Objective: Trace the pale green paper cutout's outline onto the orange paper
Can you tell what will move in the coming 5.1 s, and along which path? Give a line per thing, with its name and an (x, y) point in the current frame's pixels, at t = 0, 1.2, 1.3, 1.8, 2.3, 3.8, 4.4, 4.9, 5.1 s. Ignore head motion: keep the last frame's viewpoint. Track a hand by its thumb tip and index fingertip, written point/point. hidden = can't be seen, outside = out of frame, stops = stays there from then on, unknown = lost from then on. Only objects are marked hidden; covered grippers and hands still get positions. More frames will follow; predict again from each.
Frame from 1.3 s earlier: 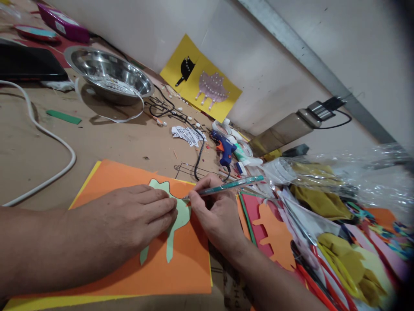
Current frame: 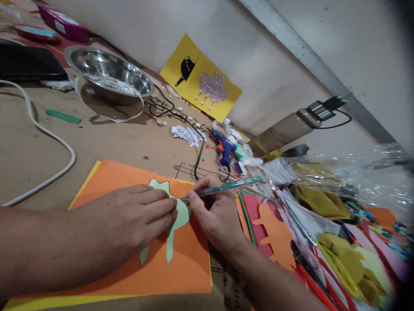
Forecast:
teal and clear pen: (222, 187) (222, 188) (222, 188) (221, 188) (221, 188) (219, 189) (221, 188) (232, 183) (229, 181)
right hand: (188, 193)/(194, 200) (189, 192)/(193, 200) (189, 192)/(193, 200) (189, 192)/(193, 199) (188, 192)/(191, 201) (184, 193)/(189, 199) (186, 192)/(192, 198) (200, 184)/(203, 191) (198, 184)/(202, 192)

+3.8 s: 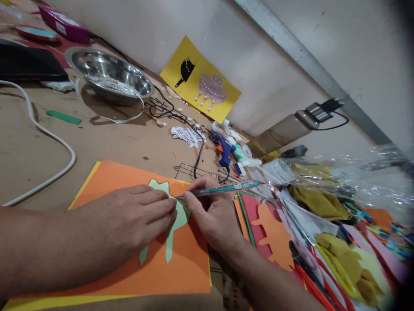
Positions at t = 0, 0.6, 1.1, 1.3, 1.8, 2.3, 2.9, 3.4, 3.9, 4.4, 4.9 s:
teal and clear pen: (218, 190) (220, 189) (231, 184) (228, 182) (232, 183) (230, 195) (226, 196) stops
left hand: (152, 220)/(171, 221) (154, 220)/(171, 221) (156, 221)/(172, 226) (150, 219)/(168, 228) (162, 224)/(167, 227) (164, 218)/(176, 220) unknown
right hand: (183, 193)/(189, 199) (186, 193)/(191, 198) (200, 185)/(202, 192) (198, 184)/(201, 192) (200, 181)/(202, 189) (197, 190)/(199, 199) (193, 192)/(195, 201) stops

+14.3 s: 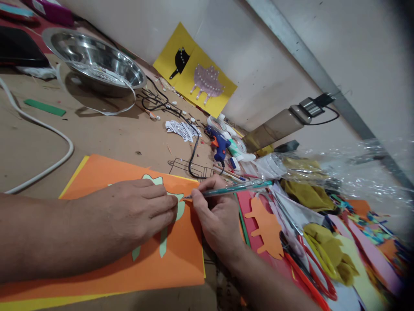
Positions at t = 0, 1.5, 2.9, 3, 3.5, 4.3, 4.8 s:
left hand: (155, 219)/(166, 223) (154, 218)/(168, 221) (155, 215)/(172, 221) (155, 216)/(172, 220) (157, 215)/(175, 219) stops

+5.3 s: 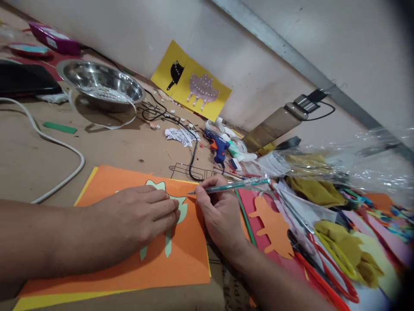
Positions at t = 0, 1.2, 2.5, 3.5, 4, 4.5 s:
teal and clear pen: (228, 187) (237, 182) (231, 181) (224, 183) (225, 185) (221, 185)
left hand: (157, 219)/(172, 224) (156, 209)/(166, 218) (157, 205)/(167, 211) (156, 221)/(164, 218) (154, 219)/(163, 219) (151, 218)/(164, 219)
right hand: (195, 187)/(199, 194) (196, 180)/(201, 187) (192, 177)/(199, 185) (194, 175)/(199, 186) (195, 176)/(201, 187) (192, 178)/(198, 188)

